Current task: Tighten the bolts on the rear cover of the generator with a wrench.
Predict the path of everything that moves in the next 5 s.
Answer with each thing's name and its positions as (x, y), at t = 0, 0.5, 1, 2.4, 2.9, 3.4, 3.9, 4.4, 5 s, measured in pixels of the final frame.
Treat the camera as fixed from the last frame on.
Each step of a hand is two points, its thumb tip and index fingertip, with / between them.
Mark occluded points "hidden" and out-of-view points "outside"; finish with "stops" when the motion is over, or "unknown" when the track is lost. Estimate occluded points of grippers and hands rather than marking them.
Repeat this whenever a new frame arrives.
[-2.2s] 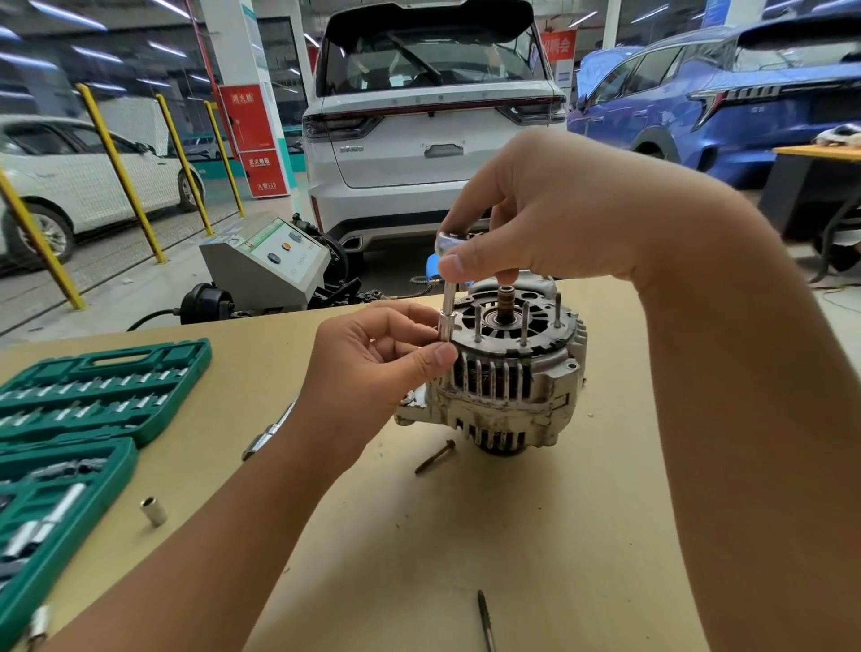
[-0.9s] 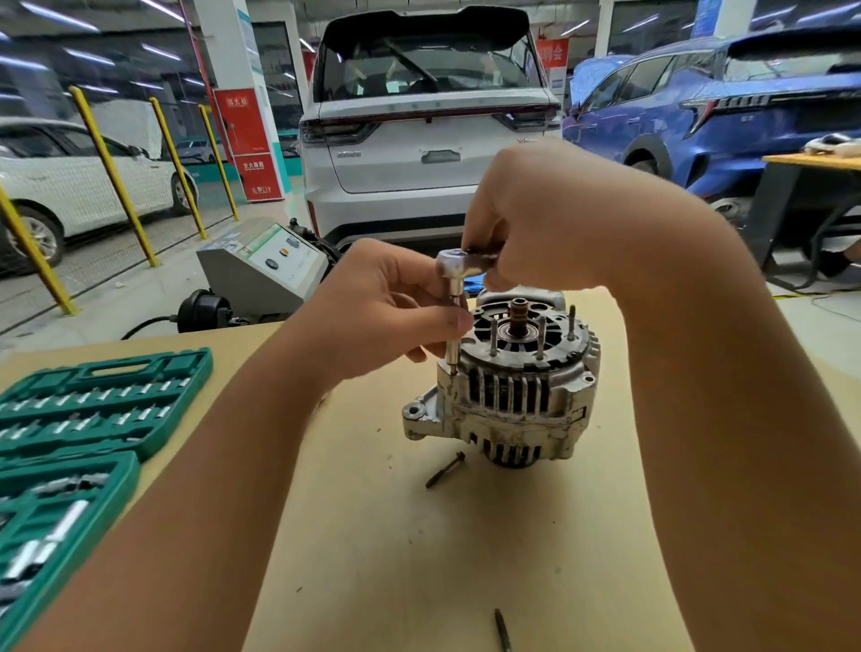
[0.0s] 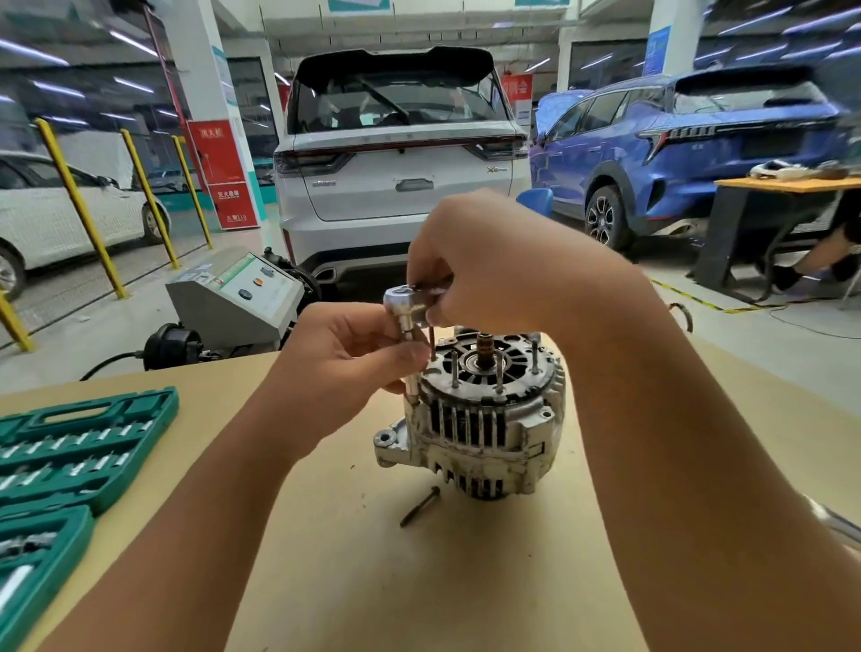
ratchet wrench with black grip: (414, 298) (437, 308) (432, 308) (432, 307) (440, 309) (438, 313) (432, 307) (435, 315) (442, 313)
long chrome socket: (409, 347) (427, 349) (421, 357) (431, 364) (434, 360) (422, 356) (423, 356) (425, 359) (435, 367)
left hand: (421, 352)/(432, 343) (439, 366)/(446, 346) (431, 367)/(439, 347) (444, 362)/(450, 360) (449, 354)/(455, 348) (439, 356)/(438, 337) (448, 362)/(445, 347) (445, 351)/(450, 329) (443, 356)/(457, 338)
right hand: (430, 304)/(406, 302) (436, 332)/(434, 302) (451, 307)/(450, 301) (454, 304)/(414, 306) (453, 320)/(424, 313) (455, 321)/(439, 312) (456, 302)/(427, 301) (441, 330)/(418, 310) (467, 302)/(410, 307)

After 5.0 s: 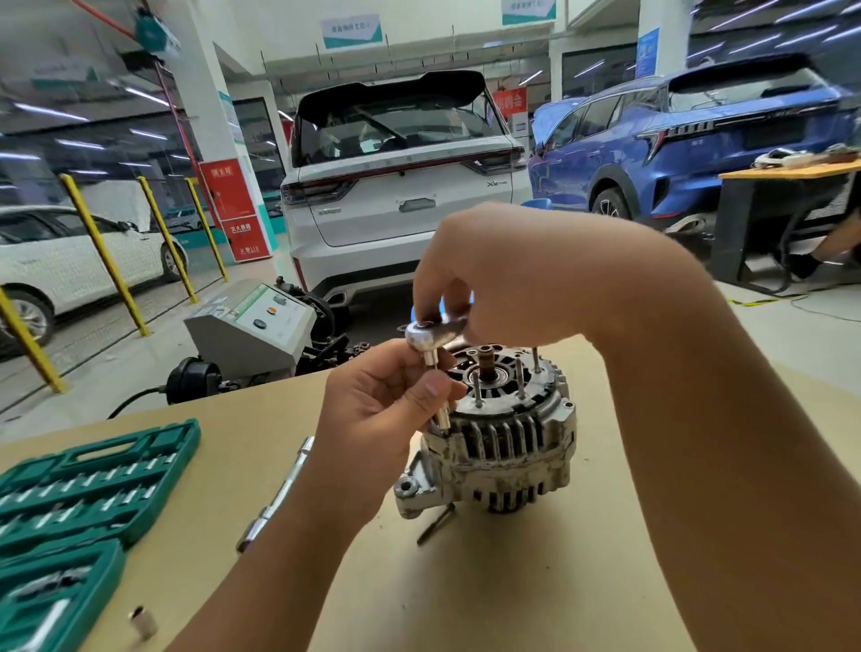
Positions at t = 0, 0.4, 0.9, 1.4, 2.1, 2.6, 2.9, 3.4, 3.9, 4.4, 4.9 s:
ratchet wrench with black grip: (440, 332) (443, 336) (443, 330) (447, 346) (449, 337) (442, 329) (431, 329) (420, 268) (411, 294) (408, 302) (408, 309)
long chrome socket: (436, 384) (437, 381) (440, 385) (441, 392) (444, 388) (438, 387) (425, 383) (428, 384) (430, 392) (431, 403) (435, 405)
left hand: (442, 373)/(454, 355) (450, 368)/(460, 360) (455, 369)/(460, 361) (462, 375)/(463, 358) (459, 376)/(459, 366) (454, 374)/(454, 367) (438, 368)/(443, 359) (446, 375)/(447, 368) (426, 378)/(455, 380) (444, 382)/(449, 373) (450, 389)/(445, 379)
right hand: (462, 320)/(408, 328) (463, 327)/(410, 333) (468, 308)/(415, 329) (473, 363)/(455, 347) (468, 364)/(454, 340) (462, 326)/(422, 331) (439, 336)/(422, 330) (434, 284)/(423, 268) (411, 357)/(407, 353) (394, 359)/(417, 353) (397, 365)/(431, 351)

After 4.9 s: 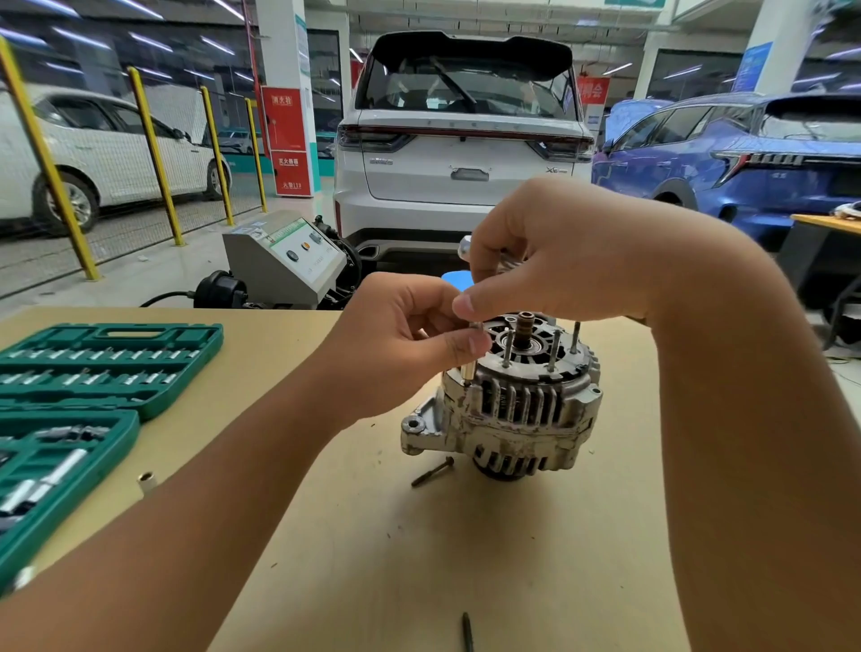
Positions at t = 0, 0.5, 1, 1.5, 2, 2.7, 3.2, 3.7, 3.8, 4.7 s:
ratchet wrench with black grip: (470, 249) (465, 250) (465, 264) (464, 262) (486, 272) (493, 279) (517, 292) (498, 285) (493, 282) (508, 294)
long chrome socket: (471, 352) (478, 344) (475, 359) (474, 340) (470, 334) (474, 339) (488, 351) (473, 343) (474, 341) (492, 326)
left hand: (488, 342)/(485, 331) (499, 349)/(481, 344) (491, 345)/(494, 342) (486, 344)/(499, 339) (482, 339)/(489, 320) (476, 341)/(497, 335) (501, 345)/(502, 332) (487, 337)/(488, 335) (487, 339)/(490, 336) (503, 337)/(505, 331)
right hand: (445, 302)/(481, 297) (438, 308)/(474, 300) (447, 313)/(497, 305) (466, 280)/(469, 260) (493, 271)/(481, 258) (502, 271)/(493, 272) (534, 318)/(485, 274) (522, 303)/(460, 258) (516, 288)/(467, 262) (500, 337)/(487, 298)

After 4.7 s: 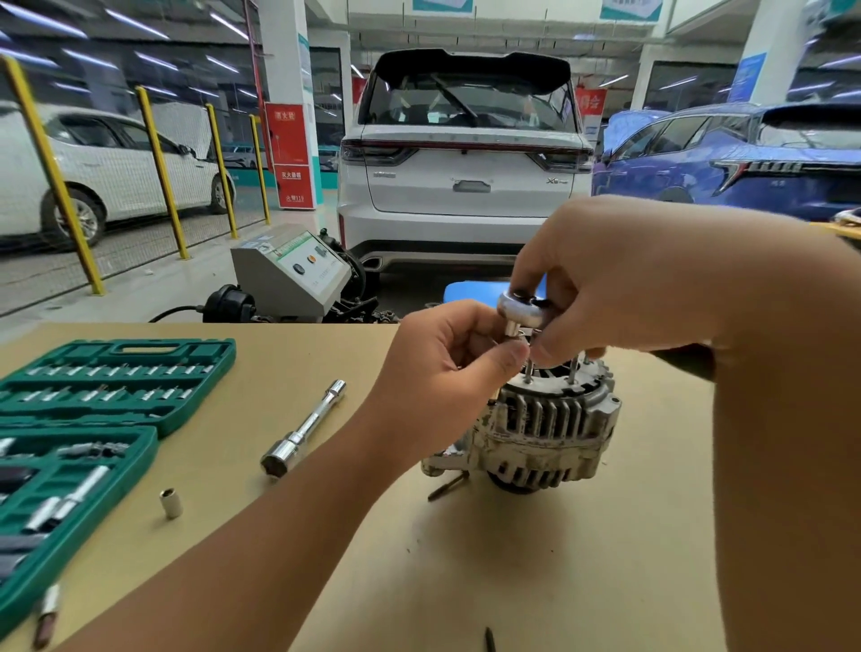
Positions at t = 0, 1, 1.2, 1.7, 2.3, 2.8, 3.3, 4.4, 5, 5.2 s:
ratchet wrench with black grip: (526, 311) (505, 304) (517, 309) (521, 292) (517, 300) (529, 311) (522, 303) (520, 304) (531, 316) (520, 302)
long chrome socket: (510, 341) (491, 353) (493, 352) (478, 349) (482, 353) stops
left hand: (520, 352)/(521, 346) (504, 351)/(505, 362) (508, 344)/(505, 362) (490, 341)/(494, 350) (490, 345)/(498, 352) (504, 345)/(509, 352) (501, 340)/(515, 347) (500, 352)/(503, 357) (501, 347)/(500, 359) (494, 345)/(492, 358)
right hand: (518, 353)/(505, 314) (525, 303)/(499, 312) (521, 335)/(503, 310) (538, 305)/(544, 304) (539, 310)/(511, 308) (525, 345)/(536, 333) (550, 318)/(523, 310) (545, 319)/(518, 305) (535, 355)/(533, 324) (524, 347)/(526, 321)

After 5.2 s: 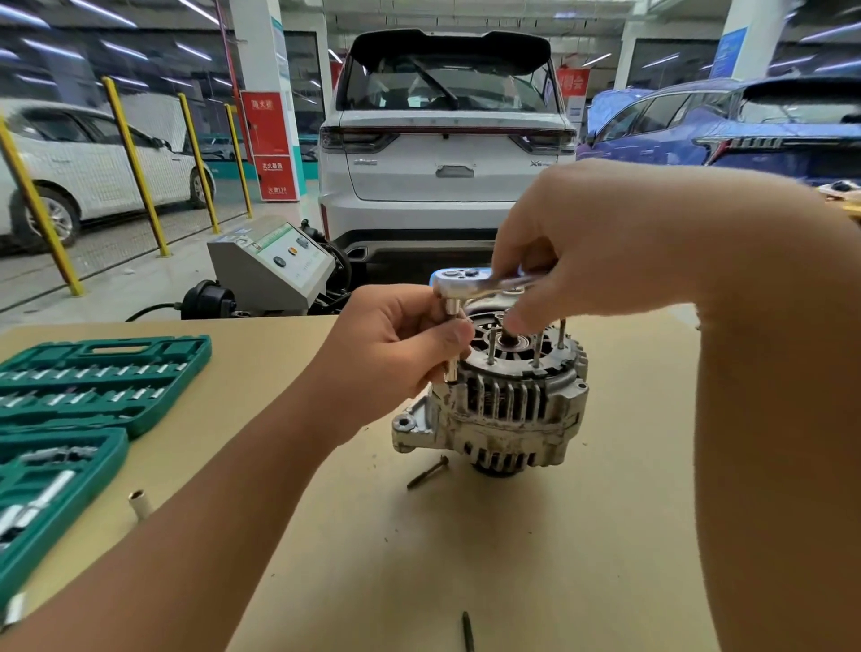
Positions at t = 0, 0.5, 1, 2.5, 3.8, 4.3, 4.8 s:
right hand: (488, 329)/(492, 303) (515, 316)/(497, 298) (499, 326)/(503, 306) (507, 310)/(494, 299) unknown

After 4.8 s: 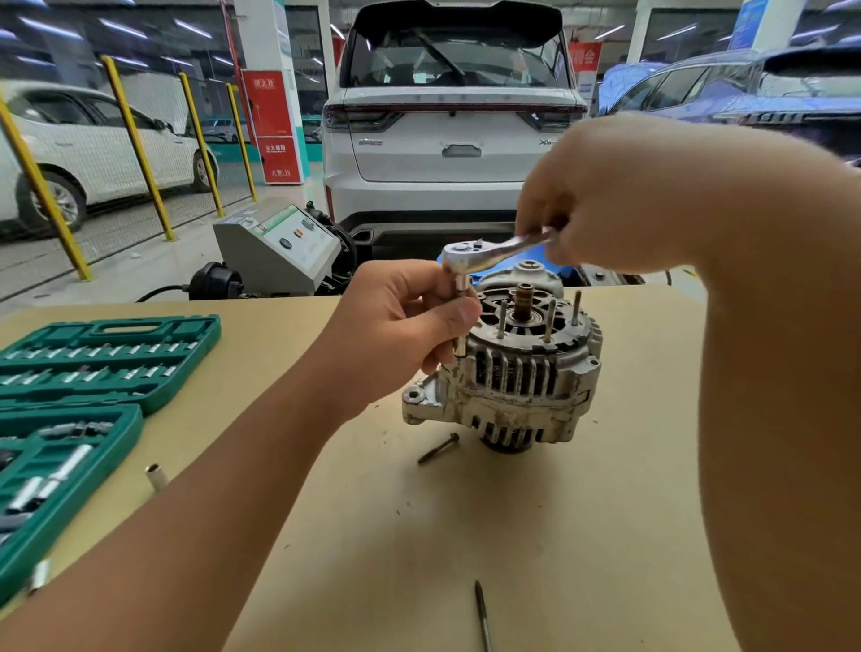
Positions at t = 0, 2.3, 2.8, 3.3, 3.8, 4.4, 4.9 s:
ratchet wrench with black grip: (500, 251) (501, 250) (498, 253) (495, 255) (488, 262) (482, 266) (461, 252)
left hand: (465, 308)/(468, 315) (473, 314)/(476, 317) (479, 317)/(481, 323) (471, 314)/(475, 320) (470, 310)/(472, 312) (476, 300)/(482, 311) (481, 327)/(482, 323)

